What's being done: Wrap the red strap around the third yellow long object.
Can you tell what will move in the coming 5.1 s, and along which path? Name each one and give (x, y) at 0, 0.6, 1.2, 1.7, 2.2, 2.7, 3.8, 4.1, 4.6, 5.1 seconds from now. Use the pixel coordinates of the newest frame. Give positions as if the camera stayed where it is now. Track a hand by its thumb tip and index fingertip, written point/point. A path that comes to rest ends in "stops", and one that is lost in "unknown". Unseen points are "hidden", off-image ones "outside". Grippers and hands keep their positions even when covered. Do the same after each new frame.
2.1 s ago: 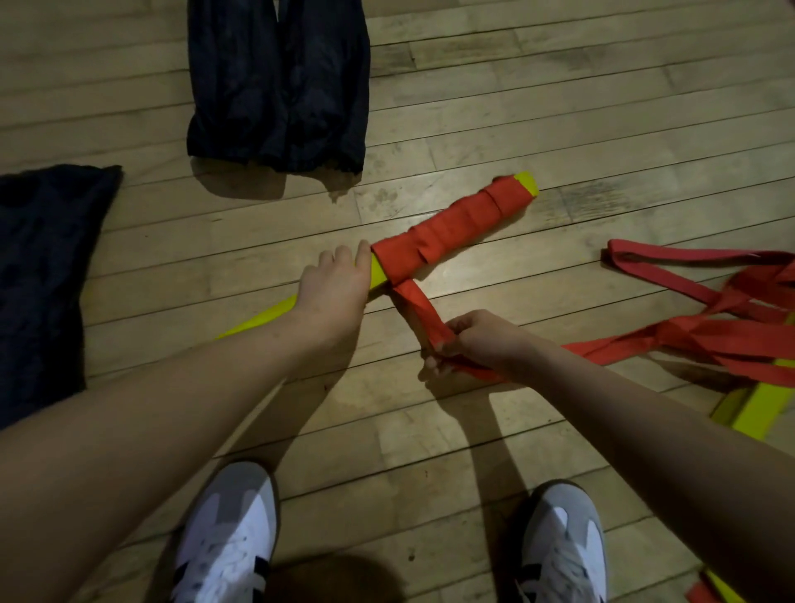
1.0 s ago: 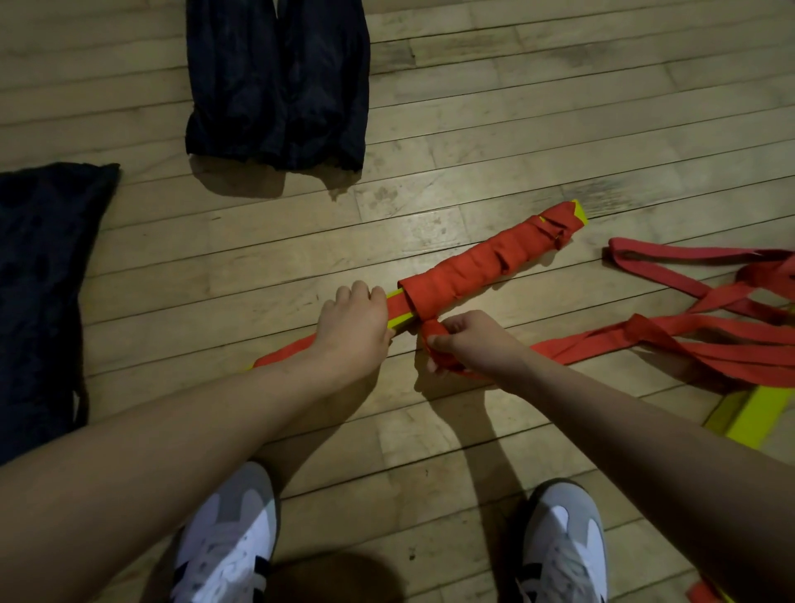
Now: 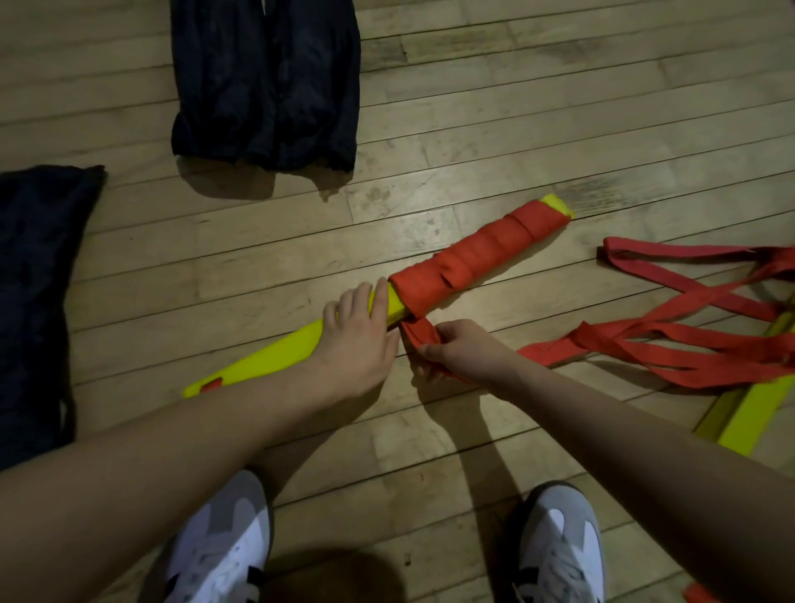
yellow slat bundle: (390, 301) (384, 287) (374, 273) (395, 317) (398, 326) (344, 265) (334, 293) (331, 296) (344, 306) (349, 312)
red strap: (422, 333) (414, 316) (415, 301) (424, 333) (436, 336) (383, 279) (369, 307) (375, 313) (380, 315) (374, 322)
left hand: (395, 326)/(378, 272) (376, 306)/(363, 276) (366, 290)/(355, 250) (391, 338)/(391, 292) (403, 342)/(390, 300) (347, 278)/(320, 246) (340, 304)/(316, 274) (338, 312)/(301, 278) (349, 337)/(322, 308) (346, 338)/(324, 298)
right hand: (423, 349)/(419, 356) (412, 325)/(414, 338) (430, 320)/(422, 329) (425, 343)/(415, 353) (431, 342)/(419, 353) (382, 291)/(376, 299) (378, 324)/(376, 328) (394, 335)/(399, 355) (377, 323)/(368, 341) (375, 333)/(367, 352)

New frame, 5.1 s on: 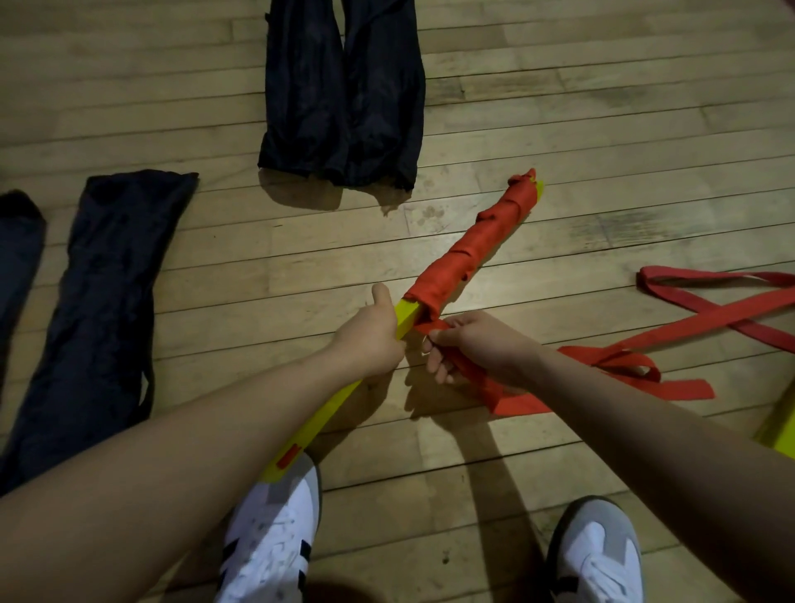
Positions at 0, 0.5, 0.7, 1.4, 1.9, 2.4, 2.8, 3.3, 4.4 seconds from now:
red strap: (432, 323) (441, 317) (446, 316) (424, 329) (431, 334) (430, 333) (436, 344) (443, 338) (432, 337)
left hand: (400, 339)/(383, 300) (418, 335)/(403, 294) (425, 340)/(403, 313) (402, 331)/(387, 312) (399, 339)/(381, 293) (370, 322)/(372, 284) (405, 344)/(384, 318) (419, 342)/(404, 311) (371, 334)/(382, 297)
right hand: (431, 334)/(424, 350) (437, 325)/(435, 341) (443, 325)/(441, 340) (428, 333)/(424, 353) (425, 339)/(422, 347) (427, 339)/(422, 351) (435, 349)/(429, 359) (440, 343)/(439, 355) (427, 346)/(426, 352)

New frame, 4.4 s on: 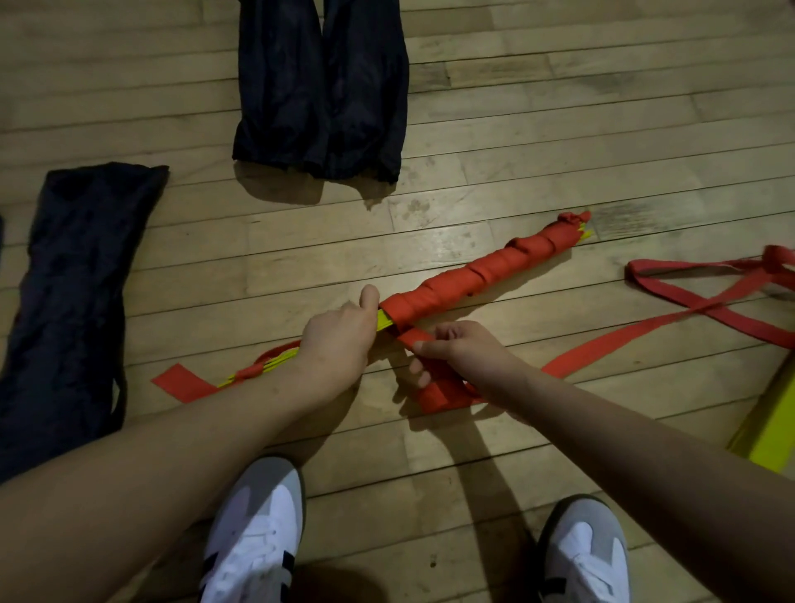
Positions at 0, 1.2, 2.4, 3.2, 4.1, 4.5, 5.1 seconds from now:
yellow slat bundle: (384, 318) (389, 320) (378, 300) (389, 319) (393, 323) (401, 324) (406, 327)
red strap: (417, 339) (424, 339) (413, 339) (421, 342) (428, 338) (438, 340) (436, 343)
left hand: (355, 335)/(366, 297) (388, 343)/(370, 293) (360, 320)/(361, 280) (381, 338)/(369, 304) (385, 340)/(371, 309) (416, 349)/(392, 270) (399, 345)/(399, 316)
right hand: (412, 348)/(412, 354) (420, 350)/(419, 357) (416, 359)/(416, 368) (426, 356)/(427, 362) (431, 342)/(438, 349) (441, 358)/(451, 350) (428, 343)/(430, 345)

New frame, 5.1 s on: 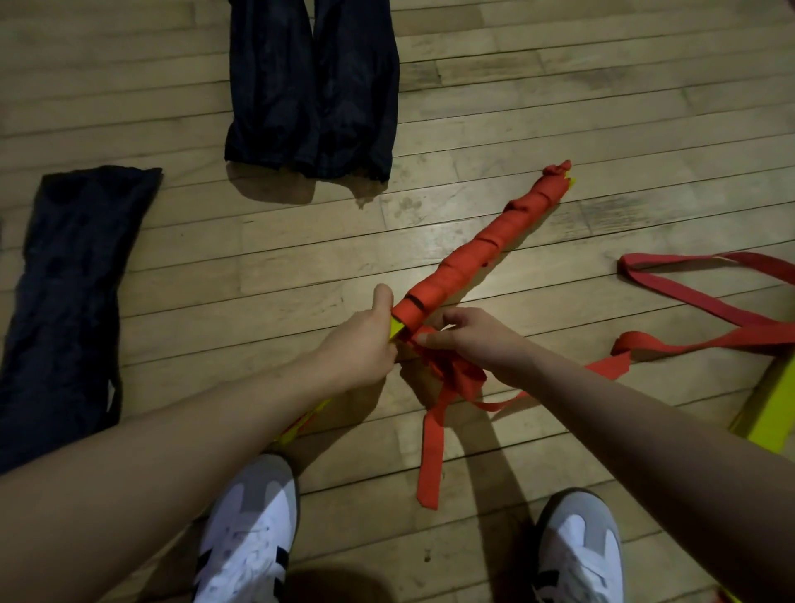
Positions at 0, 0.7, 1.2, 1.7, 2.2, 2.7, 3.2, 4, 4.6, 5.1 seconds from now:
yellow slat bundle: (397, 323) (400, 312) (410, 285) (415, 275) (420, 274) (418, 280) (420, 279) (397, 299) (410, 286) (408, 288)
red strap: (427, 338) (440, 327) (437, 315) (444, 315) (463, 299) (455, 330) (476, 324) (418, 322) (422, 315) (425, 325)
left hand: (390, 341)/(390, 313) (409, 321)/(394, 269) (398, 306)/(403, 260) (438, 320)/(437, 291) (437, 301)/(437, 301) (426, 304)/(426, 313) (426, 295)/(437, 296) (390, 311)/(378, 266) (403, 347)/(404, 331) (412, 355)/(412, 353)
right hand: (419, 339)/(421, 341) (450, 314)/(454, 309) (460, 297)/(459, 302) (464, 286)/(458, 277) (489, 282)/(485, 291) (500, 363)/(501, 347) (526, 339)/(531, 339) (449, 347)/(421, 316) (425, 340)/(434, 326) (414, 313)/(433, 309)

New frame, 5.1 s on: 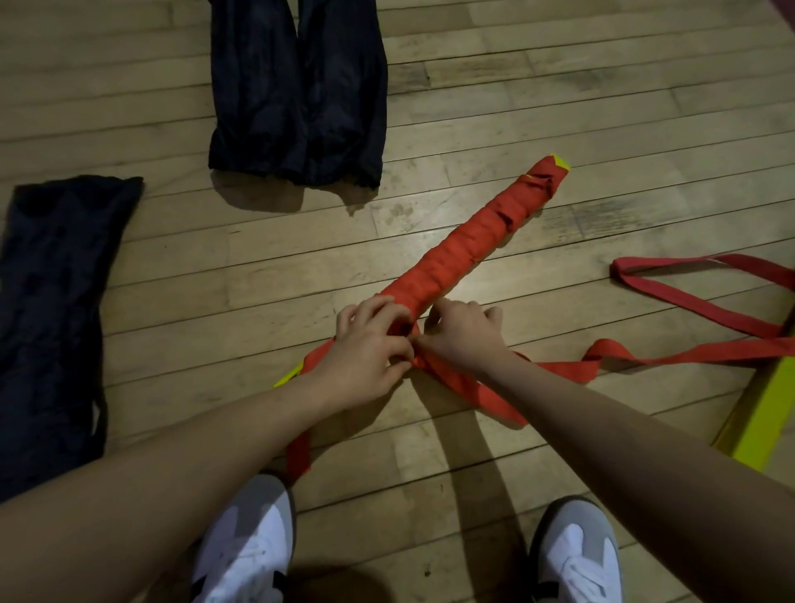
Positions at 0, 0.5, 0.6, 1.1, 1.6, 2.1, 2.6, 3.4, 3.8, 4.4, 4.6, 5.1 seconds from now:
yellow slat bundle: (402, 298) (400, 305) (398, 305) (398, 302) (407, 296) (404, 303) (423, 301) (412, 305) (379, 330) (376, 323) (378, 313) (393, 340)
red strap: (420, 336) (424, 349) (423, 349) (414, 337) (415, 326) (431, 303) (515, 276) (448, 356) (404, 345) (402, 346) (408, 343) (434, 343)
left hand: (408, 367)/(408, 365) (425, 352)/(422, 340) (418, 347)/(416, 341) (398, 341)/(398, 327) (401, 298)/(398, 300) (388, 292)/(390, 287) (421, 291)/(423, 270) (405, 325)/(395, 292) (379, 341)/(363, 309) (370, 343)/(369, 307) (366, 333)/(364, 275) (398, 358)/(381, 319)
right hand: (408, 324)/(427, 319) (423, 334)/(433, 321) (417, 336)/(433, 322) (402, 359)/(398, 315) (425, 328)/(424, 307) (426, 316)/(446, 302) (513, 275)/(529, 269) (448, 324)/(463, 317) (396, 350)/(422, 326) (394, 369)/(401, 377) (406, 368)/(405, 371) (418, 362)/(418, 366)

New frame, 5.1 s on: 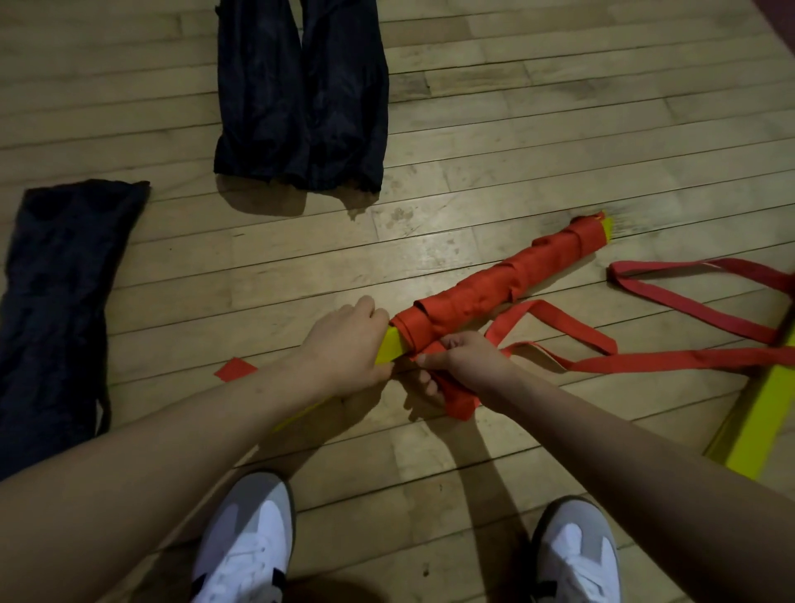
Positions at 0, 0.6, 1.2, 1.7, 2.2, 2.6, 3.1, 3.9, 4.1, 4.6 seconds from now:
yellow slat bundle: (393, 341) (387, 314) (392, 311) (393, 320) (402, 322) (398, 304) (400, 299) (400, 335) (399, 338) (393, 324)
red strap: (432, 343) (423, 333) (430, 333) (432, 335) (430, 345) (428, 326) (439, 309) (426, 356) (429, 363) (427, 353)
left hand: (397, 358)/(380, 320) (370, 342)/(369, 279) (390, 337)/(380, 302) (394, 338)/(375, 298) (379, 336)/(381, 298) (364, 312)/(372, 278) (402, 315)/(373, 286) (393, 356)/(378, 330) (392, 358)/(380, 338) (394, 347)/(374, 311)
right hand: (417, 362)/(417, 366) (420, 354)/(414, 354) (422, 350)/(422, 349) (424, 348)/(425, 349) (421, 358)/(422, 361) (420, 332)/(421, 339) (433, 321)/(422, 319) (431, 371)/(414, 370) (438, 395)/(417, 388) (434, 375)/(420, 372)

